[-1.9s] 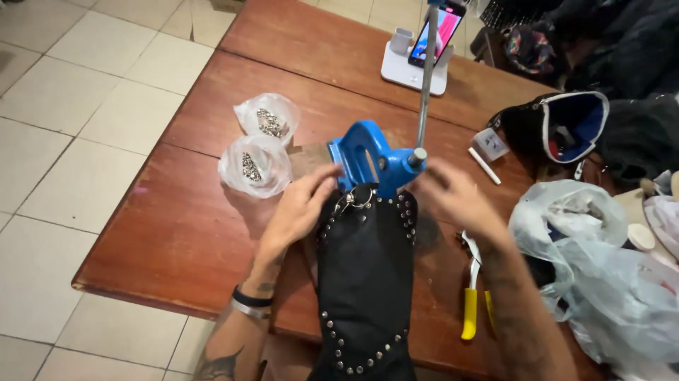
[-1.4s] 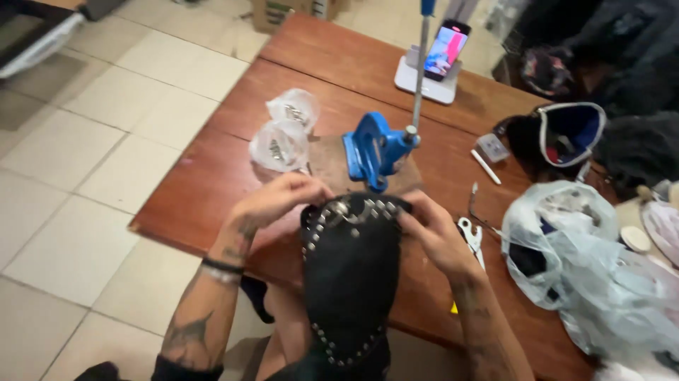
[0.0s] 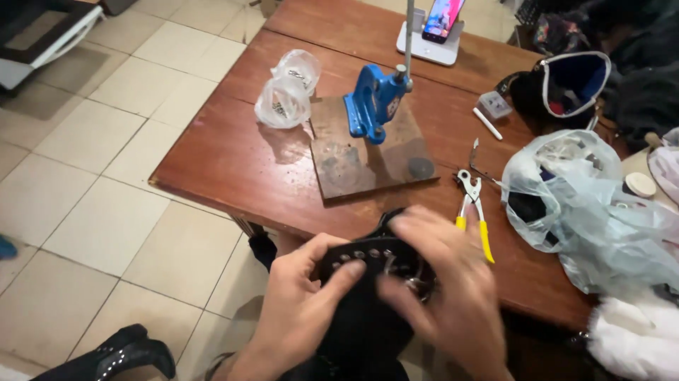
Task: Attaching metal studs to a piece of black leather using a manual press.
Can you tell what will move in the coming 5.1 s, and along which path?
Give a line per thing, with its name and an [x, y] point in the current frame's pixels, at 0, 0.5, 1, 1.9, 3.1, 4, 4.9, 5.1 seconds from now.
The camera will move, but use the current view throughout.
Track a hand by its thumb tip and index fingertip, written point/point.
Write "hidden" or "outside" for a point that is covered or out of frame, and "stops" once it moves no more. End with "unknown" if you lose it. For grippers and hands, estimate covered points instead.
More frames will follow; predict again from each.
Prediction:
black studded leather boot with metal rings: [363, 315] [330, 239] [325, 219] [327, 268] [322, 301] [317, 293] [312, 227] [311, 226]
left hand: [356, 263]/[356, 254] [314, 201]/[312, 195] [312, 194]/[305, 187] [325, 217]/[318, 205] [320, 242]/[314, 226] [313, 233]/[312, 225] [290, 208]/[292, 207] [290, 207]/[291, 207]
right hand: [385, 269]/[411, 218] [332, 171]/[331, 152] [268, 96]/[270, 96] [336, 198]/[332, 193] [355, 223]/[356, 204] [322, 228]/[325, 196] [289, 74]/[297, 74] [289, 72]/[291, 70]

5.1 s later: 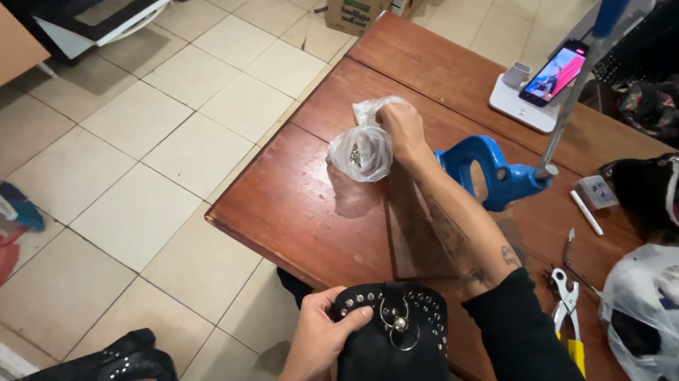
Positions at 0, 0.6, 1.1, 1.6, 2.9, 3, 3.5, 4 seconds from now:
black studded leather boot with metal rings: [393, 345] [391, 347] outside outside outside [474, 340] [478, 355] outside
blue manual stud press with lever and wooden base: [491, 175] [491, 175] [491, 175] [491, 175] [491, 175] [491, 175] [477, 175] [491, 238]
left hand: [369, 311]/[369, 308] [370, 315]/[371, 309] [381, 334]/[384, 324] outside [510, 300]/[510, 294] [498, 261]/[499, 256] [469, 288]/[474, 281] [451, 328]/[456, 320]
right hand: [380, 124]/[382, 121] [381, 120]/[383, 122] [436, 222]/[439, 214] outside [525, 308]/[520, 279] [511, 265]/[504, 245] [472, 192]/[471, 212] [482, 256]/[473, 276]

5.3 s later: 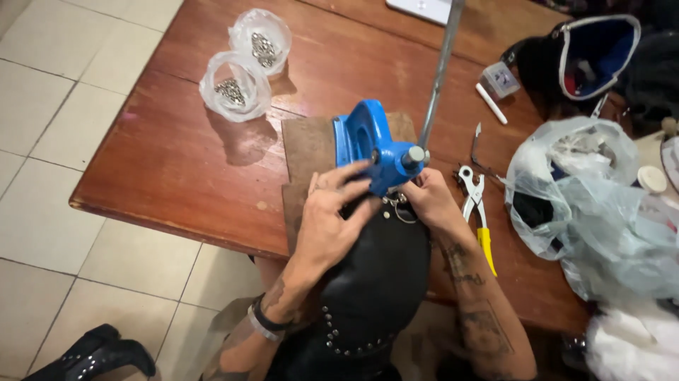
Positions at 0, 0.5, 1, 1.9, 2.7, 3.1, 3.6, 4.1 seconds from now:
black studded leather boot with metal rings: [373, 286] [371, 285] [365, 291] [363, 288] [369, 364] outside outside outside
blue manual stud press with lever and wooden base: [376, 150] [376, 150] [282, 204] hidden [360, 174] stops
left hand: [370, 201]/[367, 179] [371, 207]/[364, 182] [366, 212]/[359, 186] [365, 217]/[357, 189] [344, 309]/[345, 289] [277, 357]/[274, 329] [271, 361]/[267, 323] [277, 370]/[275, 331]
right hand: [393, 180]/[387, 182] [424, 132]/[410, 123] [572, 48]/[517, 58] unknown

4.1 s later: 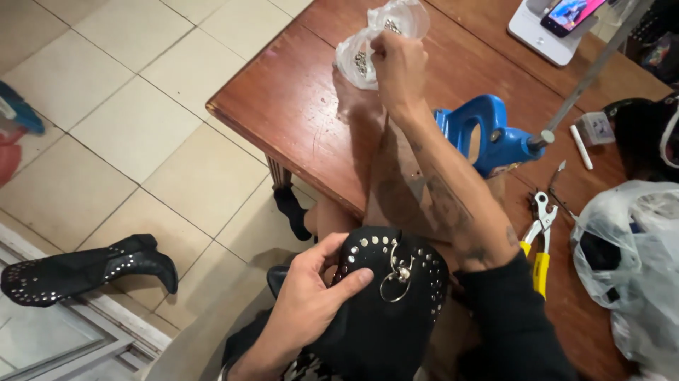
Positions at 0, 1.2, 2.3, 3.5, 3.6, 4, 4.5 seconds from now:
black studded leather boot with metal rings: [380, 315] [407, 331] [400, 340] [386, 333] [376, 317] [367, 261] [351, 246]
left hand: [369, 273]/[371, 246] [407, 281]/[395, 268] [401, 286]/[397, 277] [376, 275]/[373, 268] [361, 264]/[359, 263] [331, 237]/[332, 231] [316, 229]/[317, 223]
right hand: [374, 49]/[374, 42] [418, 263]/[421, 230] [446, 273]/[450, 245] [394, 270]/[425, 242] [382, 254]/[411, 229] [415, 31]/[410, 26] [404, 28]/[400, 32]

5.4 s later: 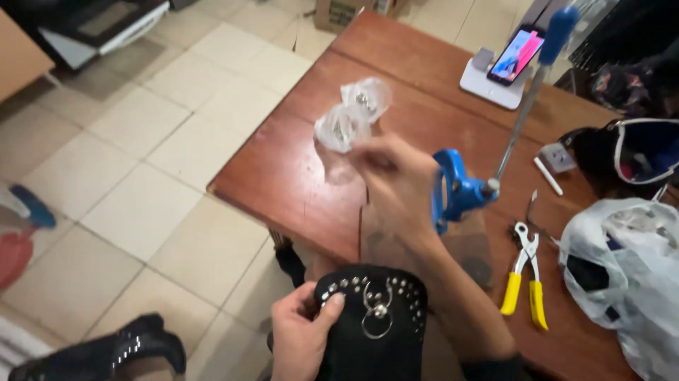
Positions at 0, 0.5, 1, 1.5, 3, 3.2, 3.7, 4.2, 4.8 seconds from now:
black studded leather boot with metal rings: [373, 337] outside outside outside [428, 283] [427, 283] [427, 275] [420, 281] [422, 280]
blue manual stud press with lever and wooden base: [456, 190] [456, 190] [456, 190] [456, 190] [456, 190] [456, 190] [456, 190] [439, 177] [443, 176]
left hand: [339, 297]/[339, 296] [439, 369]/[434, 357] [462, 379]/[454, 367] outside/[461, 371] [441, 215]/[440, 194] [439, 218]/[435, 200] [438, 216]/[434, 199] [436, 219]/[431, 203] [436, 225]/[431, 205]
right hand: [359, 156]/[360, 147] [461, 373]/[505, 356] [474, 368]/[518, 345] [472, 364]/[510, 337] [445, 213]/[441, 200] [444, 215]/[439, 201] [595, 67]/[568, 67] [589, 315]/[605, 317] unknown

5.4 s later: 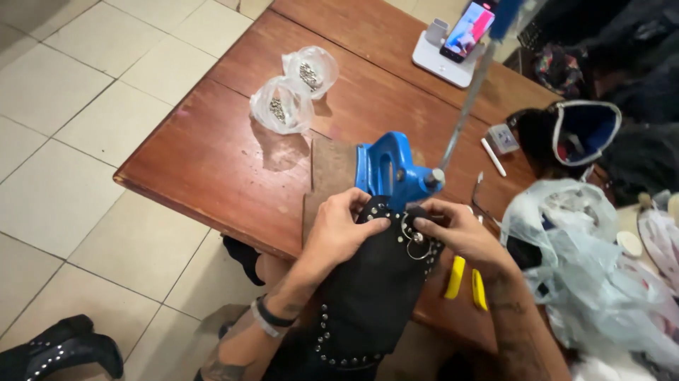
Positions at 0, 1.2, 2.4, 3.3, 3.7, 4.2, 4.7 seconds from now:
black studded leather boot with metal rings: [371, 288] [318, 321] [315, 355] [318, 351] [323, 358] outside outside
left hand: [383, 221]/[372, 207] [294, 312]/[292, 286] [297, 325]/[297, 306] [300, 319]/[304, 301] [308, 325]/[311, 305] [359, 344]/[347, 320] [357, 337]/[334, 313]
right hand: [421, 215]/[410, 210] [301, 95]/[301, 96] [302, 93]/[301, 93] [291, 103]/[292, 101] [303, 178]/[304, 184] [361, 300]/[356, 306] [372, 325]/[364, 320]

